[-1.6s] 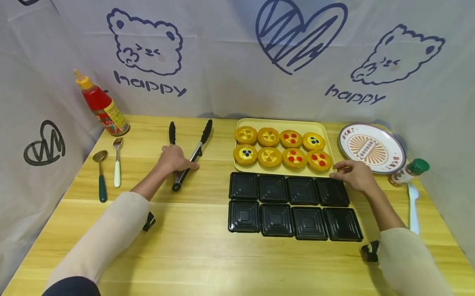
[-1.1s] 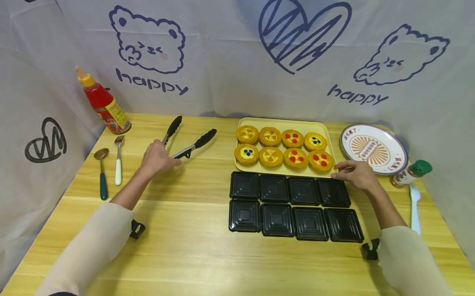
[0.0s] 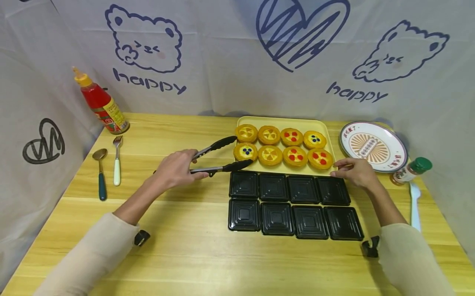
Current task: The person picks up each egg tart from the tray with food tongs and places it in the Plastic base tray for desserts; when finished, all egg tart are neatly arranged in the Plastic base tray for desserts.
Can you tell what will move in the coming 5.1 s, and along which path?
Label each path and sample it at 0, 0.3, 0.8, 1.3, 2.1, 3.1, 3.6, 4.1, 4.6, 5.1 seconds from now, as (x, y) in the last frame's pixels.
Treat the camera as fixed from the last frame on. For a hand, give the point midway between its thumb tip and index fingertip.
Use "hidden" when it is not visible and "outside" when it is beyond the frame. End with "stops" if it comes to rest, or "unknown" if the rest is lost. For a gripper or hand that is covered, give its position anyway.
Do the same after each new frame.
black-tipped metal tongs: (203, 161) (206, 161) (207, 161) (206, 161) (197, 187) (230, 159) (233, 157) (231, 176) (232, 180) (252, 157)
blueberry egg tart: (246, 153) (246, 153) (246, 152) (246, 152) (244, 179) (246, 182) stops
yellow fruit egg tart: (270, 155) (270, 155) (270, 155) (270, 155) (270, 155) (270, 155) (270, 155) (276, 175) (275, 185) (276, 185)
left hand: (204, 165) (208, 165) (207, 164) (206, 164) (196, 186) (228, 163) (229, 164) (229, 178) (230, 182) (248, 162)

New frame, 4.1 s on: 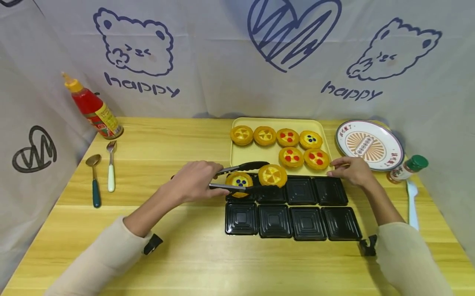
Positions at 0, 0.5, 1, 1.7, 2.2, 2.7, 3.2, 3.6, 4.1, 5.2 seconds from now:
black-tipped metal tongs: (226, 178) (227, 183) (247, 159) (258, 160) (261, 178) (263, 181) (278, 159) (283, 159) (286, 160) (294, 181)
yellow fruit egg tart: (272, 176) (271, 187) stops
strawberry egg tart: (291, 158) (291, 158) (291, 158) (291, 159) (302, 181) (302, 188) stops
strawberry egg tart: (317, 160) (317, 160) (317, 160) (317, 160) (317, 160) (317, 160) (317, 160) (317, 159) (321, 160) (335, 188)
left hand: (224, 181) (225, 185) (243, 164) (252, 168) (255, 183) (258, 185) (270, 168) (277, 169) (277, 170) (286, 188)

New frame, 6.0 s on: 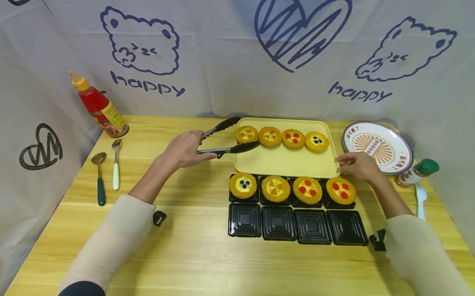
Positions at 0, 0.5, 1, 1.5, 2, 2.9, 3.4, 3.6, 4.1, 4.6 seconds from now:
black-tipped metal tongs: (210, 143) (210, 143) (198, 157) (189, 204) (190, 216) (219, 152) (232, 141) (233, 141) (228, 143) (224, 178)
yellow fruit egg tart: (246, 135) (246, 135) (245, 146) (246, 202) (245, 219) stops
yellow fruit egg tart: (270, 136) (270, 136) (270, 136) (270, 136) (270, 136) (270, 136) (270, 136) (270, 136) (270, 139) (278, 176)
left hand: (210, 150) (209, 149) (199, 159) (189, 203) (191, 214) (218, 155) (230, 144) (232, 143) (227, 147) (223, 178)

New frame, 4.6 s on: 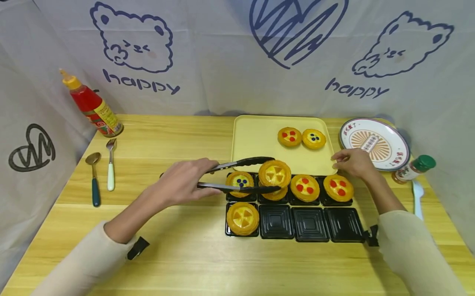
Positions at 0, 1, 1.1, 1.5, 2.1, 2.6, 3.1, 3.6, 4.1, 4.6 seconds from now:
black-tipped metal tongs: (220, 178) (231, 213) (228, 212) (232, 185) (253, 140) (258, 140) (256, 151) (262, 195) (269, 216) (269, 216)
yellow fruit egg tart: (275, 174) (277, 220) stops
strawberry egg tart: (289, 136) (289, 136) (289, 136) (289, 136) (289, 136) (290, 136) (297, 145) (314, 197) (315, 224) (311, 223)
left hand: (219, 177) (224, 210) (224, 210) (230, 185) (249, 147) (254, 147) (249, 159) (254, 194) (260, 216) (258, 216)

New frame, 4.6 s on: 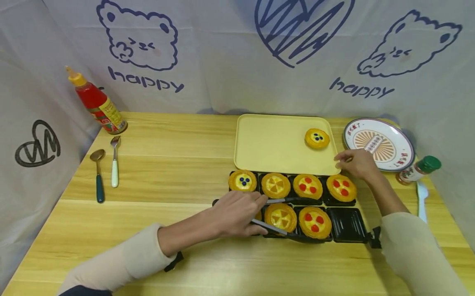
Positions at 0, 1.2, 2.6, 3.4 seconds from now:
black-tipped metal tongs: (272, 215) (286, 142) (287, 192) (304, 215)
blueberry egg tart: (317, 138) (317, 138) (338, 201) (349, 224)
left hand: (261, 215) (278, 151) (277, 193) (293, 220)

